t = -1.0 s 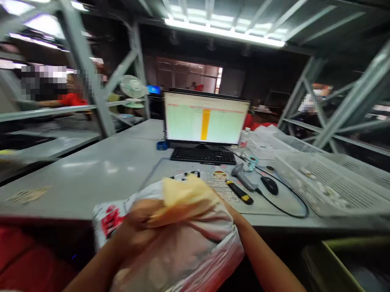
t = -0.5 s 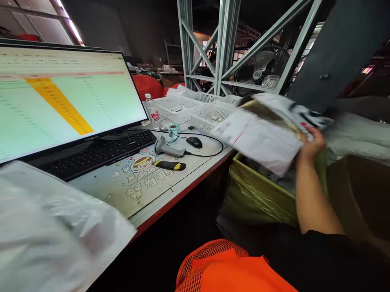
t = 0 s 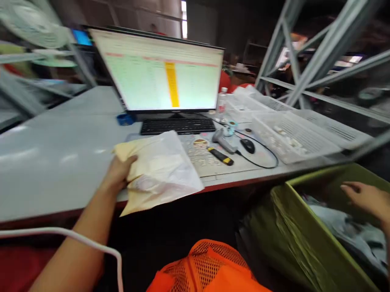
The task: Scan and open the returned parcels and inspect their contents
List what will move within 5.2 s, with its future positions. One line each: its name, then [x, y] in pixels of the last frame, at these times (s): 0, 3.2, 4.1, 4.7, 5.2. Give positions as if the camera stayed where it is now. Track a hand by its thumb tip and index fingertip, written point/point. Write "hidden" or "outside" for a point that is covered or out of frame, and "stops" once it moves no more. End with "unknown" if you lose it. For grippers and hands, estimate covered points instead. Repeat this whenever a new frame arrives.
yellow and white plastic bag: [160, 170] [45, 50] [152, 184] [123, 188] [121, 185]
grey barcode scanner: [224, 141] [222, 131] [167, 171] [217, 139] hidden
left hand: [139, 156]/[136, 150] [89, 86]/[94, 71] [184, 185]/[187, 180] [132, 191]/[135, 190] [133, 190]/[135, 191]

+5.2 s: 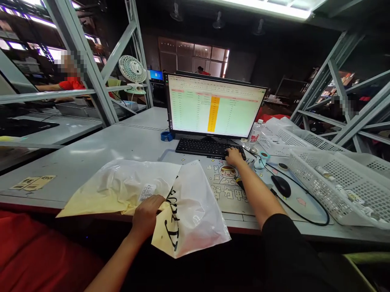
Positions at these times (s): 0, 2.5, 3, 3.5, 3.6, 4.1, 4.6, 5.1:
grey barcode scanner: hidden [279, 265] [255, 182] [251, 171] [252, 170] [245, 164] [217, 187] [217, 185]
green mailer bag: hidden hidden hidden [184, 181] [190, 182] [202, 199] [199, 205] [191, 217]

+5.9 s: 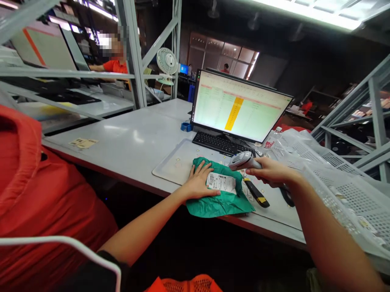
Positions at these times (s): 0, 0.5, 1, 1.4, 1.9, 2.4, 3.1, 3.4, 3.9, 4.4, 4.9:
grey barcode scanner: [245, 162] [262, 171] [263, 174] [264, 176] [266, 179] stops
green mailer bag: [218, 191] [218, 192] [219, 185] [219, 186] [198, 154] [200, 164] [199, 177] stops
black and yellow utility knife: [256, 192] [256, 192] [256, 192] [255, 189] [253, 185] [218, 171] [255, 187] stops
left hand: [219, 195]/[214, 170] [211, 216]/[218, 182] [207, 200]/[216, 182] [204, 196]/[214, 182] [182, 153]/[184, 162] [186, 158]/[186, 168] [208, 167]/[207, 158] [206, 169]/[205, 163] [205, 162]/[206, 162] [203, 161]/[204, 160] [204, 161]/[205, 159]
right hand: [243, 172]/[246, 172] [259, 176]/[264, 178] [238, 157]/[241, 153] [241, 154]/[239, 149] [257, 191]/[257, 184] [221, 176]/[216, 171] [213, 175]/[211, 168] [204, 183]/[203, 177] [205, 179]/[206, 173] [206, 171]/[203, 168] [205, 173]/[204, 177]

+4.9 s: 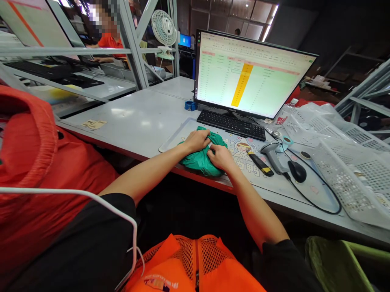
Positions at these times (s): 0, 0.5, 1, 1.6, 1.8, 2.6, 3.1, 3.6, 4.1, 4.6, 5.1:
green mailer bag: [204, 156] [202, 157] [203, 158] [207, 155] [204, 153] [207, 163] [210, 165] [212, 161] [204, 159] stops
black and yellow utility knife: [260, 163] [260, 163] [260, 163] [260, 163] [260, 163] [260, 163] [260, 163] [257, 159] [215, 157] [253, 157] [255, 159]
left hand: [207, 139]/[209, 137] [212, 141]/[212, 137] [214, 153]/[215, 147] [207, 133]/[213, 127] [200, 131]/[207, 127] [210, 152]/[211, 150] [213, 151]/[214, 149] [212, 152]/[213, 151] [209, 176]/[213, 173] [212, 150]/[213, 149] [221, 146]/[228, 136]
right hand: [209, 150]/[209, 154] [217, 160]/[216, 159] [214, 161]/[213, 164] [213, 166]/[216, 174] [218, 174]/[220, 180] [220, 159]/[213, 153] [216, 154]/[214, 156] [258, 162]/[260, 158] [213, 155]/[220, 157] [255, 155]/[255, 154] [237, 133]/[228, 124]

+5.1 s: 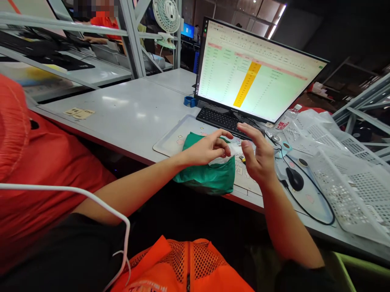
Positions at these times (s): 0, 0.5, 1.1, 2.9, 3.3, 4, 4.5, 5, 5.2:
green mailer bag: [208, 169] [205, 168] [201, 169] outside stops
clear oval pouch with light blue trim: hidden hidden hidden [210, 138] [221, 153] [206, 157] [201, 159] [206, 156] [209, 149]
small white paper slip: hidden hidden hidden [237, 151] [257, 183] hidden hidden hidden hidden
left hand: [223, 150]/[231, 140] [211, 162]/[208, 153] [203, 132]/[201, 130] [200, 133]/[195, 130] [209, 146]/[211, 146] [198, 168]/[201, 153] [196, 170]/[194, 156] [199, 170]/[199, 162] [200, 164]/[197, 162]
right hand: [243, 139]/[233, 128] [221, 168]/[217, 162] [203, 169]/[206, 168] [370, 260]/[387, 272] [266, 179]/[261, 177] unknown

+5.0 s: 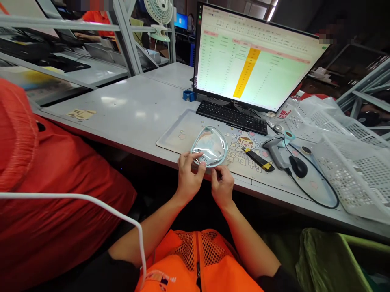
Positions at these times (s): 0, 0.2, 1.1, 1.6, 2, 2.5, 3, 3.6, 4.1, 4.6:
clear oval pouch with light blue trim: [209, 148] [212, 140] [212, 143] [210, 144] [215, 146] [223, 149] [228, 157] [217, 200] [218, 150] [226, 148]
left hand: [203, 162]/[202, 154] [203, 155]/[200, 154] [211, 156]/[202, 147] [216, 159]/[201, 147] [222, 159]/[207, 147] [226, 161]/[215, 151] [215, 160]/[214, 149] [223, 177]/[231, 166] [211, 135]/[204, 126] [218, 162]/[217, 141]
right hand: [214, 168]/[211, 172] [217, 166]/[215, 164] [221, 173]/[213, 169] [222, 164]/[222, 158] [231, 160]/[229, 161] [242, 163]/[237, 163] [263, 157]/[260, 159] [235, 195]/[235, 198] unknown

